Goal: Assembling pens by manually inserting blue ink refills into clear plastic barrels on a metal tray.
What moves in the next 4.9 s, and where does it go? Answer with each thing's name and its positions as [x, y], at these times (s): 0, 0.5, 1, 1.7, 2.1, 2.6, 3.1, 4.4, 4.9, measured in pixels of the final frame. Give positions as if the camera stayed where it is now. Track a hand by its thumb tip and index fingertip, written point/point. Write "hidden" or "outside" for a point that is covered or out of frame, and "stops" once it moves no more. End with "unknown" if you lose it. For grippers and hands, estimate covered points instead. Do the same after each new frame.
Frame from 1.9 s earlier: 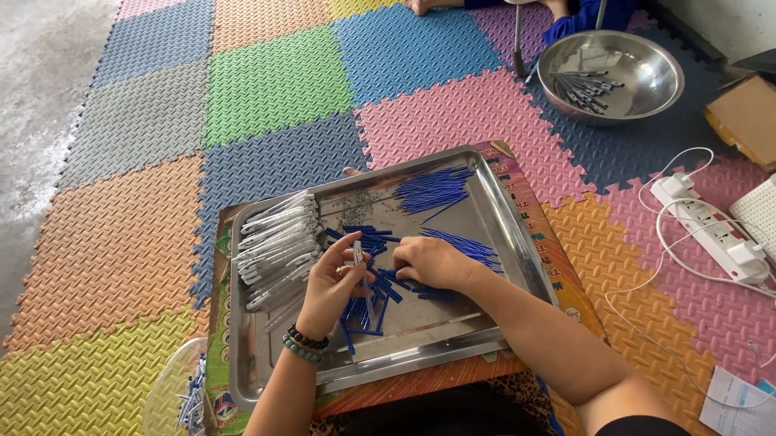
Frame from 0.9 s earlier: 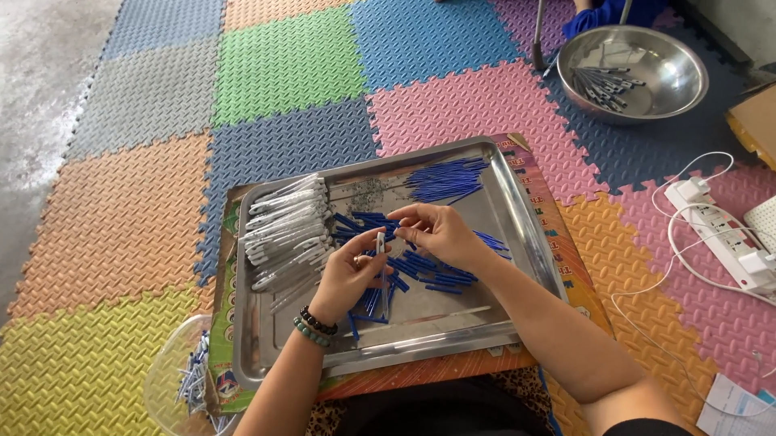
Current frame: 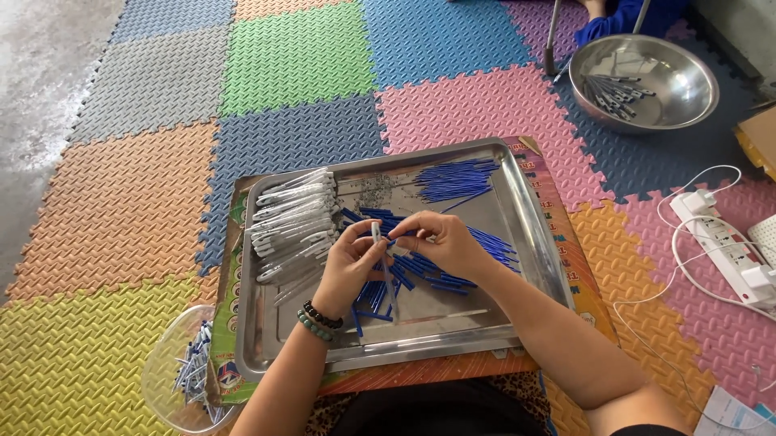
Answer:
clear pen barrel with white clip: [382, 258] [394, 262] [395, 257] [400, 255] [398, 249] [398, 249] [397, 249] [393, 236] [167, 294]
short blue pen plunger tube: [398, 237] [412, 216] [412, 217] [417, 211] [420, 207] [420, 207] [420, 207] [412, 206] [175, 266]
left hand: [382, 243]/[377, 221] [397, 256]/[397, 228] [395, 253]/[397, 232] [403, 268]/[402, 233] [398, 262]/[399, 235] [399, 262]/[398, 245] [395, 261]/[395, 249] [389, 250]/[388, 236] [170, 310]/[162, 296]
right hand: [397, 242]/[391, 232] [410, 213]/[418, 201] [412, 209]/[414, 198] [421, 200]/[421, 191] [422, 199]/[423, 188] [420, 204]/[423, 188] [419, 206]/[420, 190] [422, 200]/[412, 197] [426, 203]/[426, 199]

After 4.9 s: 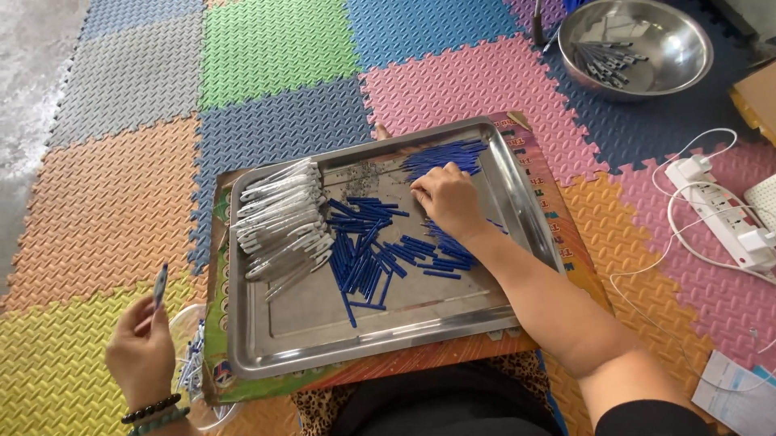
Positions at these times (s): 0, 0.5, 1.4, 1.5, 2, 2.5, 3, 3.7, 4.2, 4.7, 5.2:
clear pen barrel with white clip: hidden hidden [345, 221] [368, 228] [386, 253] [382, 250] [371, 248] [370, 252] [381, 257] [371, 246] [385, 256]
thin blue ink refill: hidden hidden hidden hidden [470, 187] [470, 187] [454, 189] [398, 203] [384, 245] [374, 256] [385, 264]
left hand: [163, 314]/[153, 300] [231, 273]/[228, 261] [338, 209]/[329, 193] [361, 214]/[360, 195] [393, 245]/[388, 223] [385, 238]/[383, 220] [361, 223]/[365, 200] [363, 227]/[369, 206] [376, 236]/[382, 214] [357, 223]/[361, 199] [377, 237]/[382, 215]
right hand: [416, 190]/[416, 186] [417, 191]/[418, 191] [412, 187]/[415, 182] [408, 189]/[408, 187] [394, 206]/[394, 206] [393, 216]/[386, 218] [455, 188]/[461, 187] [413, 196]/[408, 194] [392, 213]/[375, 202] [395, 214]/[400, 211] [398, 211]/[392, 165]

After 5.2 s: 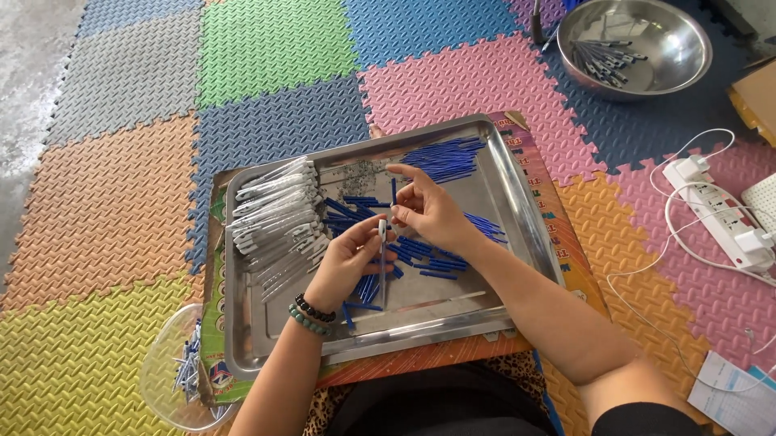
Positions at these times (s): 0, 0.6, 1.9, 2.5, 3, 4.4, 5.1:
clear pen barrel with white clip: [383, 257] [384, 256] [380, 255] [378, 257] [380, 256] [389, 228] [391, 228]
short blue pen plunger tube: [394, 196] [391, 204] [388, 218] [386, 225] [388, 225] [402, 198] [404, 199]
thin blue ink refill: [383, 264] [383, 264] [378, 265] [375, 266] [377, 266] [387, 237] [388, 237]
left hand: [375, 238]/[380, 215] [379, 240]/[386, 224] [378, 239]/[385, 225] [376, 237]/[384, 225] [378, 237]/[383, 225] [379, 243]/[386, 232] [380, 246]/[389, 234]
right hand: [397, 212]/[390, 165] [392, 207]/[389, 186] [393, 206]/[390, 208] [390, 216]/[390, 220] [387, 214]/[389, 221] [408, 186]/[406, 192] [407, 185]/[406, 191]

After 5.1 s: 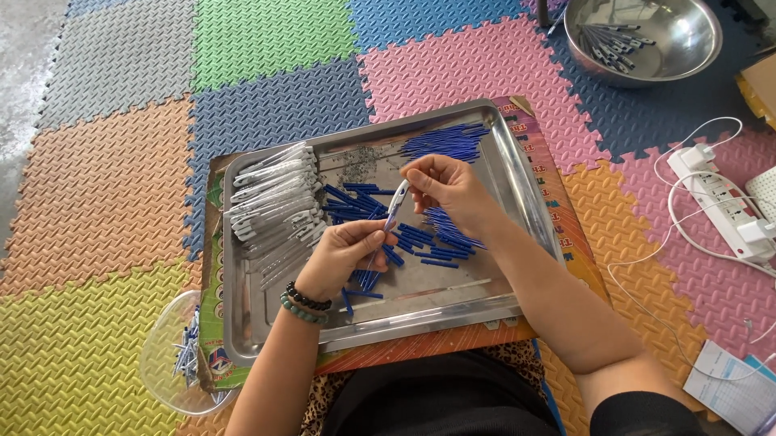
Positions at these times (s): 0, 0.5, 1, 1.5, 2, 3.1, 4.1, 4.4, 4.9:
clear pen barrel with white clip: hidden hidden hidden hidden hidden [396, 234] [380, 233] stops
left hand: [380, 235]/[389, 222] [383, 238]/[390, 225] [383, 238]/[390, 225] [220, 262]/[216, 242] [164, 306]/[148, 294] [395, 234]/[392, 198] [382, 232]/[374, 198] stops
right hand: [408, 172]/[406, 179] [411, 172]/[419, 187] [409, 170]/[422, 187] [402, 188]/[395, 180] [395, 193]/[399, 190] [396, 180]/[399, 169] [461, 195]/[462, 190] [448, 206]/[450, 202] [440, 198]/[441, 191]

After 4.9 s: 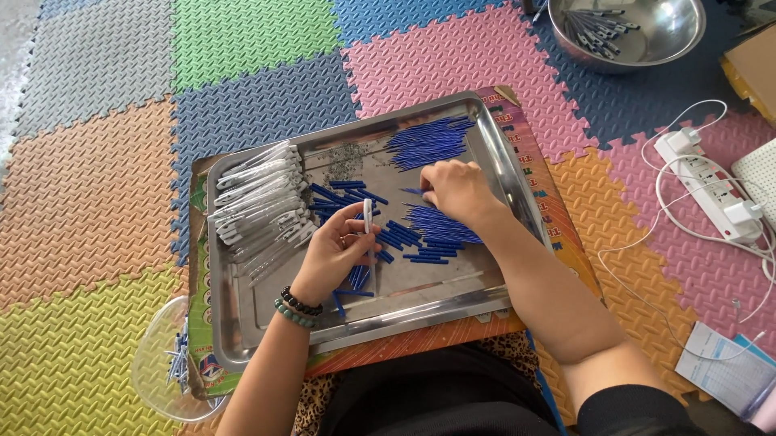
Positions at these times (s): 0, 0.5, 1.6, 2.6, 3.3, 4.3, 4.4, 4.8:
clear pen barrel with white clip: [370, 237] [361, 227] [365, 242] [375, 251] [352, 228] [355, 230] [356, 228] [367, 234]
thin blue ink refill: hidden hidden [396, 176] [394, 195] [357, 239] [353, 239] [353, 237] [365, 244]
bunch of blue ink refills: [444, 225] [435, 221] [445, 168] stops
left hand: [370, 236]/[364, 203] [363, 226]/[352, 193] [365, 241]/[362, 201] [375, 255]/[377, 215] [351, 227]/[326, 182] [361, 232]/[358, 202] [362, 232]/[360, 204] [370, 240]/[366, 206]
right hand: [428, 196]/[430, 189] [479, 254]/[471, 227] [403, 141]/[413, 145] [389, 163]/[399, 154] [384, 227]/[388, 219] [377, 187]/[377, 187] [377, 188]/[379, 189] [375, 184]/[376, 172]

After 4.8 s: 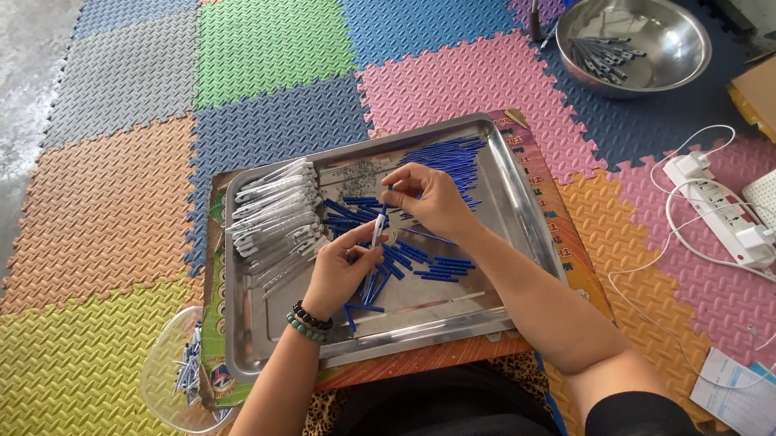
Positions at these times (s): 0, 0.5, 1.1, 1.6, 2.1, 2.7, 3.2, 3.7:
clear pen barrel with white clip: [375, 246] [373, 246] [369, 242] [371, 248] [367, 244] [159, 278] hidden hidden
short blue pen plunger tube: [387, 200] [385, 204] [377, 213] [379, 218] [374, 216] [160, 254] hidden hidden
thin blue ink refill: [372, 256] [371, 255] [367, 252] [368, 258] [365, 253] [158, 286] hidden hidden
left hand: [377, 252]/[375, 219] [377, 252]/[375, 222] [374, 248]/[370, 219] [375, 250]/[374, 221] [372, 248]/[370, 219] [170, 290]/[154, 272] [207, 291]/[196, 276] [304, 263]/[303, 252]
right hand: [384, 197]/[385, 186] [385, 194]/[383, 191] [379, 206]/[377, 210] [381, 211]/[378, 215] [380, 208]/[373, 209] [417, 160]/[411, 149] [395, 170]/[400, 166] [401, 183]/[386, 167]

